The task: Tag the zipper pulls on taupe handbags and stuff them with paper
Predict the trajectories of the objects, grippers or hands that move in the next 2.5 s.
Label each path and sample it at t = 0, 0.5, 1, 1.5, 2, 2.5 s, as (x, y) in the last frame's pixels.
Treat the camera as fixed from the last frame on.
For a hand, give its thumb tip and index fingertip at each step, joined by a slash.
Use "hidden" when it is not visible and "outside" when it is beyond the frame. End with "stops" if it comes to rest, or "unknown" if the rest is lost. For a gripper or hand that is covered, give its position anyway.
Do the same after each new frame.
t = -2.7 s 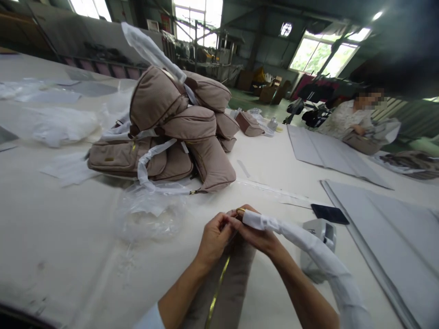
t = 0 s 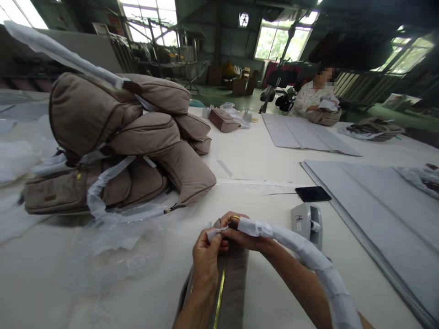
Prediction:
taupe handbag with gold zipper and white-wrapped handle: (226, 283) (225, 285) (222, 281) (218, 281) (220, 277) (221, 276)
small white paper zipper tag: (215, 233) (218, 238) (218, 237) (216, 241) (217, 240) (224, 237)
left hand: (222, 232)/(219, 231) (221, 237)/(221, 239) (221, 237)/(220, 239) (220, 240)/(220, 241) (222, 236)/(218, 237) (224, 236)/(223, 243)
right hand: (222, 231)/(224, 229) (230, 245)/(225, 235) (228, 239)/(225, 234) (226, 241)/(224, 241) (226, 237)/(224, 239) (231, 233)/(227, 218)

